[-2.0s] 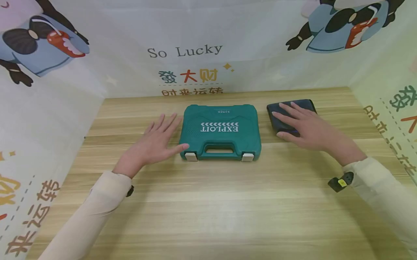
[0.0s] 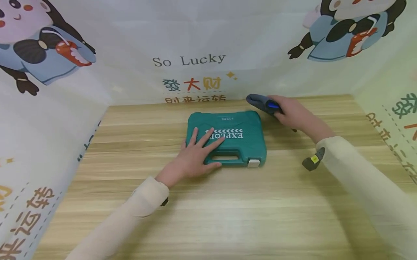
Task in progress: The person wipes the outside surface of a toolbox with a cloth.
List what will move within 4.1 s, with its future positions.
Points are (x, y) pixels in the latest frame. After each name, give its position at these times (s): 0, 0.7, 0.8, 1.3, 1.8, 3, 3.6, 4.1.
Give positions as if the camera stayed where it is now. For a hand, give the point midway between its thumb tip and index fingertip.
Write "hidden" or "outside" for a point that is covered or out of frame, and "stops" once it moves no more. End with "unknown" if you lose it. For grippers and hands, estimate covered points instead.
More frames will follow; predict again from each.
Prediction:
dark blue-gray folded cloth: (274, 108) (226, 106) (220, 107) (211, 112) (212, 111) (223, 109) (235, 109) (251, 108)
right hand: (261, 108) (215, 105) (209, 105) (193, 113) (194, 112) (206, 110) (218, 109) (235, 110)

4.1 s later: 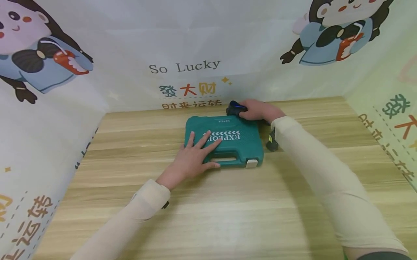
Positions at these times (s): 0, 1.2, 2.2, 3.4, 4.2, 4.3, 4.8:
dark blue-gray folded cloth: (246, 112) (250, 114) (254, 114) (263, 116) (267, 123) (268, 123) (270, 130)
left hand: (215, 150) (196, 147) (197, 147) (199, 143) stops
right hand: (231, 114) (235, 112) (245, 115) (252, 116) (256, 122) (256, 123) (256, 132)

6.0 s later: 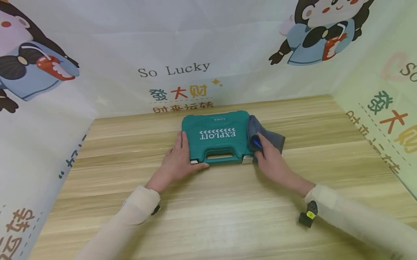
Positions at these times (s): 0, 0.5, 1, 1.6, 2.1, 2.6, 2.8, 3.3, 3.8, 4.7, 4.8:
dark blue-gray folded cloth: (264, 137) (251, 113) (203, 117) (202, 122) (203, 122) (210, 120) (212, 120) (222, 119) (232, 118) (239, 119) (239, 119)
right hand: (249, 140) (242, 115) (194, 119) (187, 130) (188, 130) unknown

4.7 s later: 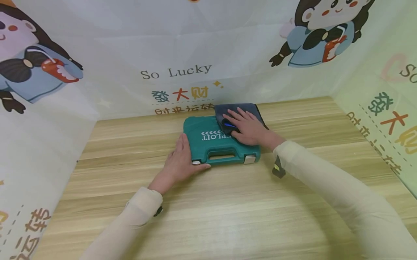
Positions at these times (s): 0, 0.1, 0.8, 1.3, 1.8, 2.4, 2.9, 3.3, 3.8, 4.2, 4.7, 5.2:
dark blue-gray folded cloth: (240, 121) (240, 121) (238, 121) (217, 128) (204, 131) (208, 133) (220, 131) (232, 130) (238, 129) (242, 132) (229, 136) (216, 141)
right hand: (221, 124) (221, 124) (218, 125) (199, 135) (189, 141) (198, 143) (210, 140) (221, 137) (225, 138) (226, 140) unknown

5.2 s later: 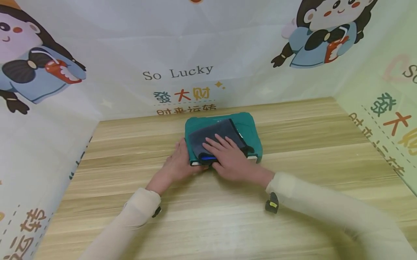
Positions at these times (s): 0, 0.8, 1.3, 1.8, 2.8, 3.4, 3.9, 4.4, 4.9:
dark blue-gray folded cloth: (218, 142) (212, 149) (230, 150) (237, 144) (212, 163) (206, 175) (213, 171) (231, 167) (245, 165)
right hand: (203, 151) (207, 161) (225, 158) (235, 152) (205, 173) (201, 183) (210, 179) (227, 175) (241, 173)

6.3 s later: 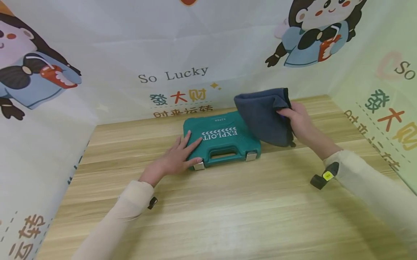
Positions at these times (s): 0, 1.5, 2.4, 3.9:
dark blue-gray folded cloth: (267, 116) (201, 123) (175, 124) (179, 138)
left hand: (197, 146) (192, 116) (170, 120) (179, 145)
right hand: (264, 113) (212, 128) (235, 139) (237, 139)

